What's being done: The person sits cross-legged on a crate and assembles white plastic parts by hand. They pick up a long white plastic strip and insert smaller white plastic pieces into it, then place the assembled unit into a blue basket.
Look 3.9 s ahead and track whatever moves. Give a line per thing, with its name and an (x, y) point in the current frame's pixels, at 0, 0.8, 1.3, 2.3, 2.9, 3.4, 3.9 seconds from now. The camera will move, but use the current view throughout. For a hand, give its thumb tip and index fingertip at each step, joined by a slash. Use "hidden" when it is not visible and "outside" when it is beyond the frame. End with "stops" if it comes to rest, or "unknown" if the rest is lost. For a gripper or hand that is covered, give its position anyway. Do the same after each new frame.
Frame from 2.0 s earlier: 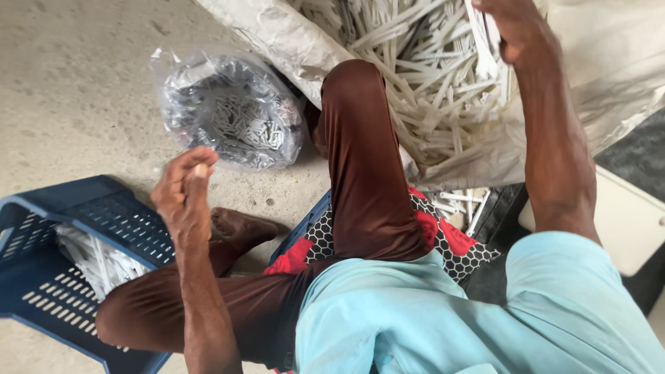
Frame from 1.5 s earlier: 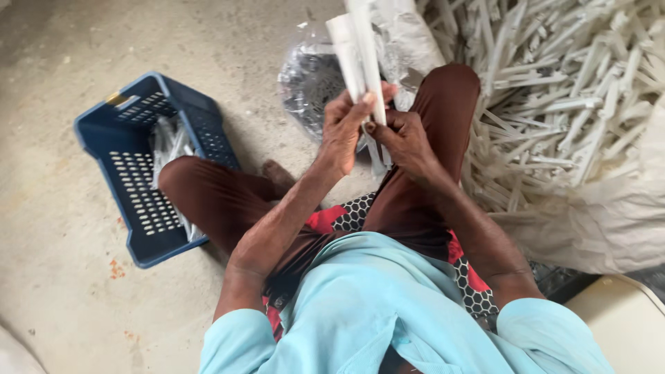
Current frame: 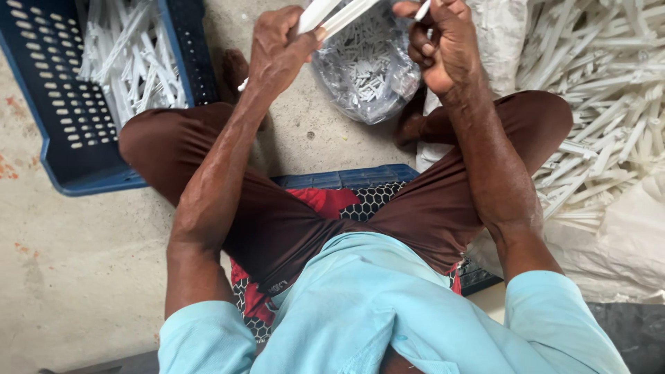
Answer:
bundle of long white plastic strips: (310, 23) (326, 49) (325, 57) (327, 62) (330, 62) (325, 61) (321, 64)
left hand: (314, 29)/(314, 25) (333, 57)/(325, 54) (336, 65)/(326, 59) (339, 67)/(331, 62) (336, 68)/(329, 63) (336, 69)/(329, 57) (336, 70)/(329, 55)
right hand: outside/(428, 8) (409, 37)/(415, 35) (403, 35)/(402, 54) (410, 42)/(407, 56) (417, 54)/(410, 57) (415, 50)/(411, 52) (411, 56)/(408, 57)

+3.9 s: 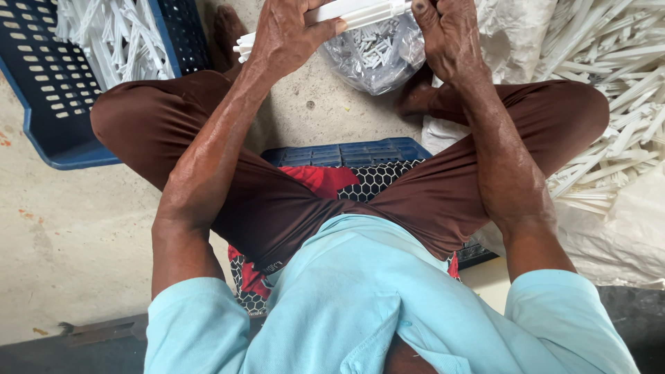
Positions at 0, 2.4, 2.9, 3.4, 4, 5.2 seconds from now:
bundle of long white plastic strips: (324, 20) hidden hidden (310, 3) (324, 10) (328, 26)
right hand: (428, 11)/(424, 11) outside/(427, 11) (398, 23)/(400, 2) unknown

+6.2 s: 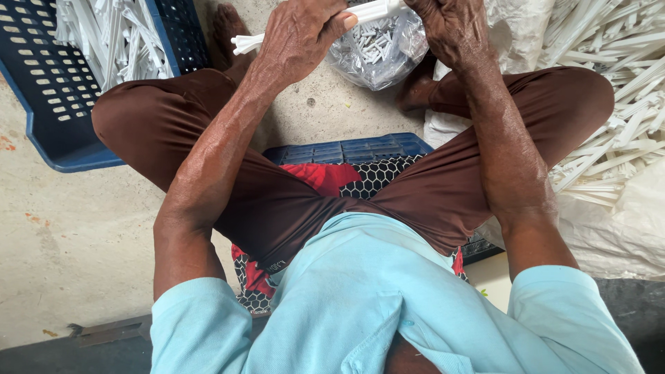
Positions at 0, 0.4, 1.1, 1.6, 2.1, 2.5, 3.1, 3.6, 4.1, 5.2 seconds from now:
bundle of long white plastic strips: (322, 23) (321, 29) (317, 17) (320, 24) (313, 24) (307, 14) (318, 17) stops
left hand: (356, 23)/(344, 23) (348, 26)/(335, 24) (351, 23)/(334, 19) (352, 31)/(334, 21) (346, 38)/(332, 29) (348, 23)/(329, 10) (350, 22)/(338, 9) (352, 23)/(333, 20) (352, 28)/(336, 17) (354, 28)/(340, 13)
right hand: outside/(412, 1) (409, 6)/(410, 8) outside/(419, 10) unknown

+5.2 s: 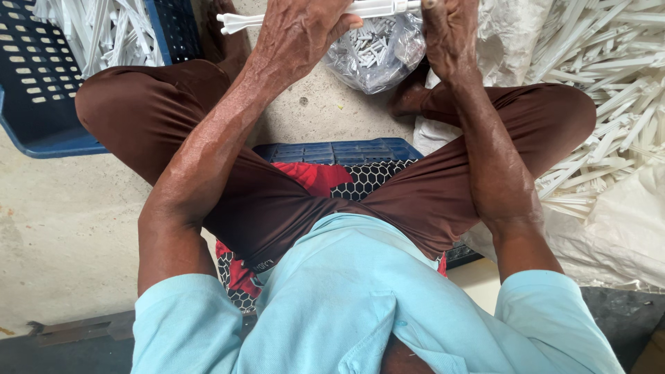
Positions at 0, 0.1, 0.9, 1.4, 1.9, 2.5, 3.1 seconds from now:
right hand: outside/(429, 30) (433, 0)/(428, 26) outside/(422, 21) outside/(428, 18) outside/(427, 23) outside/(424, 16) outside

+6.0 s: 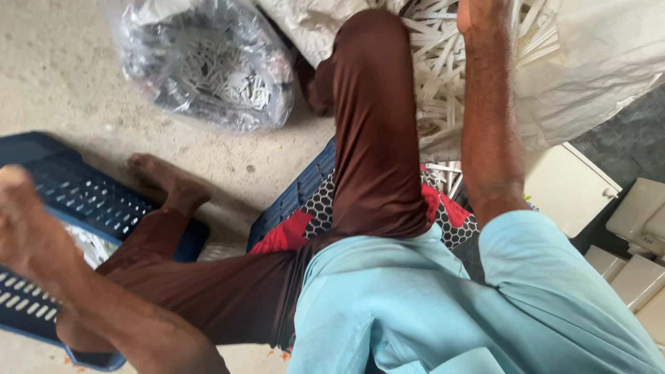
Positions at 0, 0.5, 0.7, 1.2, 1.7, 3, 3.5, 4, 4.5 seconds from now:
left hand: (16, 178)/(31, 187) outside outside (7, 147)/(3, 123) (235, 117)/(178, 46) unknown

